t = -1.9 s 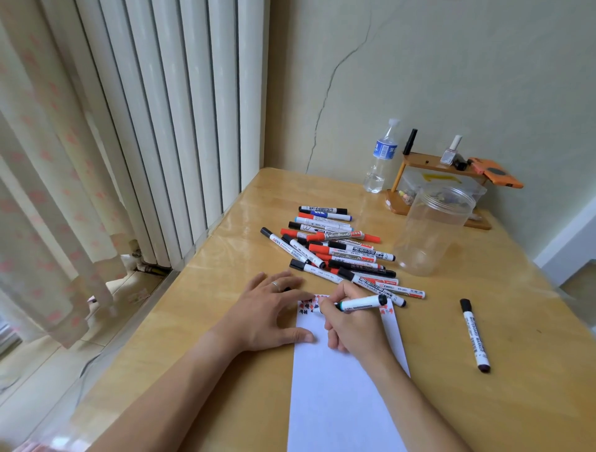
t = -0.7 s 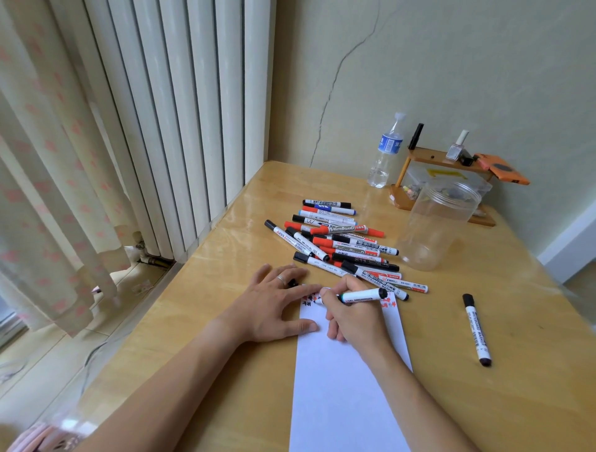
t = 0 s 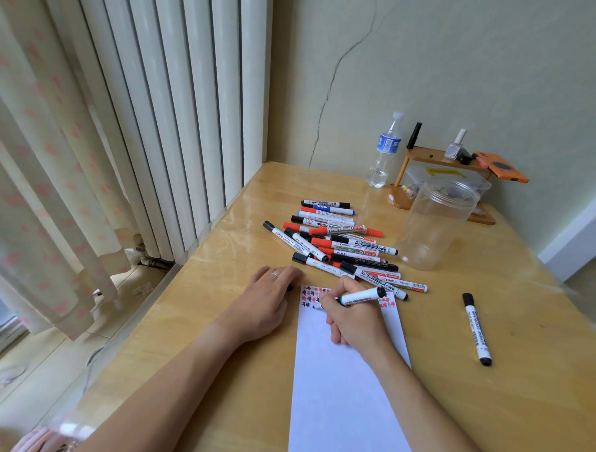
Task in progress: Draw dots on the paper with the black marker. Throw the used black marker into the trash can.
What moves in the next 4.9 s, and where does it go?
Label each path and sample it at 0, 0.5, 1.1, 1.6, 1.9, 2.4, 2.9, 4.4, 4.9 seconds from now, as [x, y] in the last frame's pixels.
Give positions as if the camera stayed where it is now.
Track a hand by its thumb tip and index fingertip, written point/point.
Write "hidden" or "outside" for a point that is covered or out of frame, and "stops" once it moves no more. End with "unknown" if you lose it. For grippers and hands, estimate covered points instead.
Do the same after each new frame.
black whiteboard marker: [356, 297] [352, 302] [344, 304] [333, 304] [333, 308] [337, 299] outside hidden hidden
black marker cap: [290, 286] [291, 284] [302, 289] [304, 294] [305, 299] [307, 291] outside hidden hidden
left hand: [276, 298]/[301, 278] [288, 284]/[298, 268] [304, 290]/[311, 281] [308, 296]/[302, 297] [306, 299]/[294, 304] [308, 296]/[309, 285] [571, 421]/[566, 401] outside [509, 393]/[515, 381]
right hand: [324, 296]/[333, 304] [329, 289]/[323, 290] [321, 295]/[327, 295] [323, 311]/[327, 300] [321, 309]/[325, 298] [329, 303]/[333, 297] outside outside outside

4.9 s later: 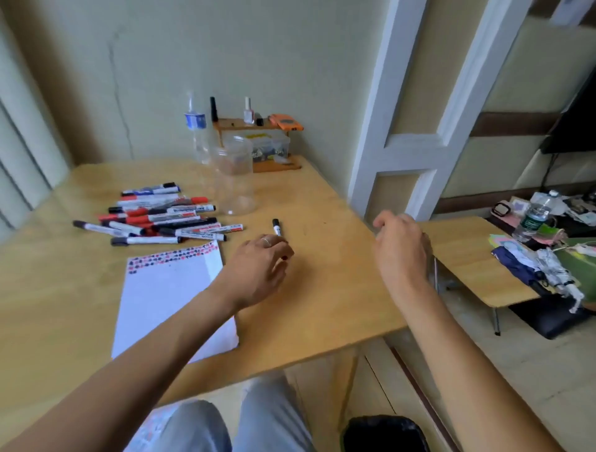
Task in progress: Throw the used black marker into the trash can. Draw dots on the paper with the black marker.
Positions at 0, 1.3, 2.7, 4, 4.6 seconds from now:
black whiteboard marker: [193, 234] [144, 253] [169, 255] [185, 244] [189, 250]
left hand: [282, 265]/[288, 256] [127, 251]/[132, 258] [113, 263]/[123, 252] [144, 284]/[146, 252] [148, 286]/[146, 254]
right hand: [391, 231]/[381, 222] [150, 252]/[142, 250] [150, 281]/[164, 253] [146, 244]/[154, 249] [158, 261]/[167, 261]

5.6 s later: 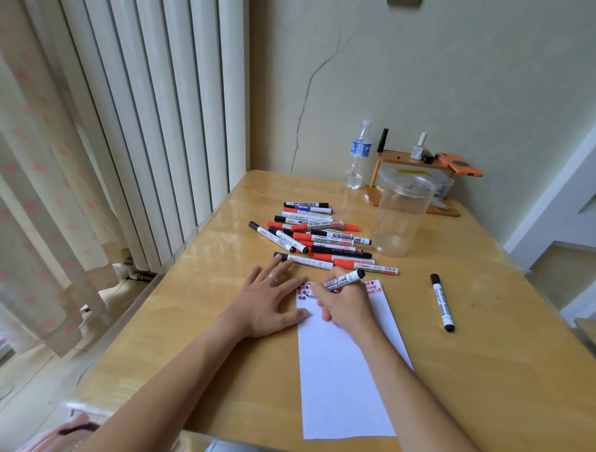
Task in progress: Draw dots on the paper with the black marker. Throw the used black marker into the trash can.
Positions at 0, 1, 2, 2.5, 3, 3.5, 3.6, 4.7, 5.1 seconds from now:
black whiteboard marker: [340, 281] [334, 280] [309, 291] [304, 295] [393, 320] outside outside hidden hidden
black marker cap: hidden [282, 278] [283, 286] [281, 290] [368, 309] outside outside hidden hidden
left hand: [306, 309]/[306, 273] [276, 280]/[280, 275] [287, 292]/[292, 285] [284, 295]/[290, 289] [366, 320]/[378, 295] outside/[576, 444] outside/[577, 444] outside/[553, 437] [359, 327]/[370, 322]
right hand: [315, 286]/[325, 291] [321, 273]/[314, 274] [306, 296]/[308, 289] [299, 297]/[306, 293] [396, 323]/[396, 320] outside outside outside [422, 319]/[421, 325]

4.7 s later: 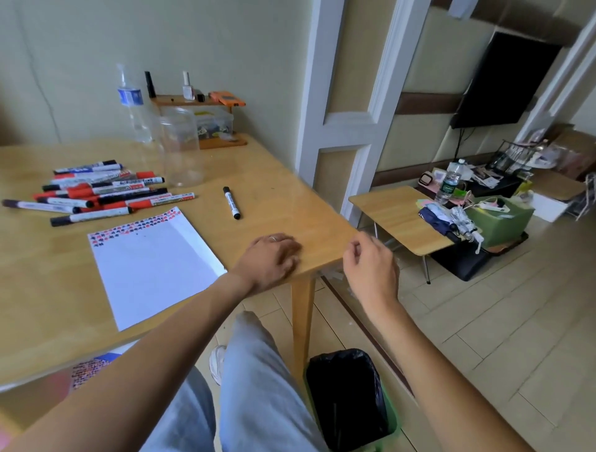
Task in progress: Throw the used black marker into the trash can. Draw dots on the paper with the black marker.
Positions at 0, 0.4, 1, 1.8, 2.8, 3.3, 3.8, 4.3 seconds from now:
black whiteboard marker: [92, 215] [92, 215] [98, 223] [88, 230] [114, 195] [138, 205] [137, 211] [135, 215]
black marker cap: hidden hidden [67, 225] hidden [72, 236] [78, 238] [83, 240] [83, 240]
left hand: [297, 257]/[299, 246] [160, 241]/[171, 235] [63, 240]/[59, 230] [72, 227]/[75, 239] [81, 235]/[86, 235] [105, 246]/[104, 229] stops
right hand: [355, 247]/[354, 250] [203, 212]/[205, 217] [113, 226]/[111, 215] [85, 228]/[83, 223] [110, 192]/[107, 183] [106, 204]/[105, 210] [112, 225]/[118, 227] [113, 227]/[119, 230]

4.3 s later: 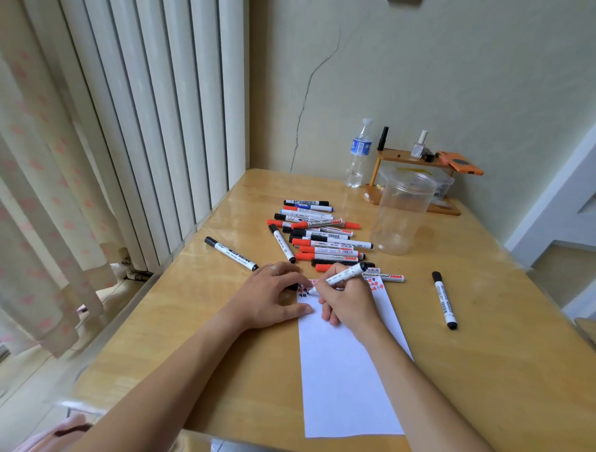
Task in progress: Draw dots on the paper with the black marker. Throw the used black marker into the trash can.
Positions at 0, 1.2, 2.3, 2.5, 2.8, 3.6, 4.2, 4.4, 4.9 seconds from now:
black whiteboard marker: [341, 277] [341, 277] [329, 274] [320, 287] [318, 292] [364, 340] outside outside outside
black marker cap: [292, 286] [290, 285] [293, 277] [288, 279] [291, 287] [336, 326] [573, 429] outside outside
left hand: [310, 305]/[309, 283] [299, 299]/[302, 276] [288, 280]/[297, 275] [287, 280]/[296, 269] [290, 291]/[299, 283] [332, 323]/[335, 317] [519, 414]/[519, 401] outside/[590, 434] outside/[587, 431]
right hand: [319, 282]/[324, 288] [320, 283]/[324, 290] [324, 274]/[335, 275] [320, 288]/[326, 286] [313, 298]/[319, 290] [347, 331]/[355, 322] outside outside outside

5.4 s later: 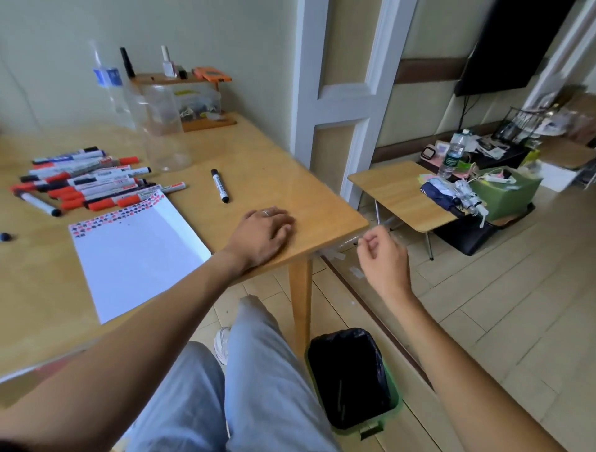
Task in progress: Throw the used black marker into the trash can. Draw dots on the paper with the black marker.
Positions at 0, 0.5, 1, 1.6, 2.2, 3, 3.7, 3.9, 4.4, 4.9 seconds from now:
black whiteboard marker: [3, 237] [3, 237] outside [53, 209] [43, 206] [71, 193] [86, 192] [79, 193] [86, 174] [88, 186]
left hand: [288, 226]/[292, 221] [121, 230]/[134, 222] outside/[2, 239] [69, 227]/[57, 218] [53, 213]/[57, 237] [42, 211]/[48, 218] [63, 234]/[58, 208] [69, 241]/[72, 231] [85, 242]/[74, 214] [85, 242]/[73, 213]
right hand: [362, 243]/[365, 245] [163, 203]/[166, 205] [101, 218]/[104, 221] [95, 210]/[95, 217] [74, 228]/[84, 223] [86, 207]/[103, 209] [110, 191]/[102, 190] [120, 201]/[89, 185] [96, 191]/[99, 193] [91, 214]/[108, 214]

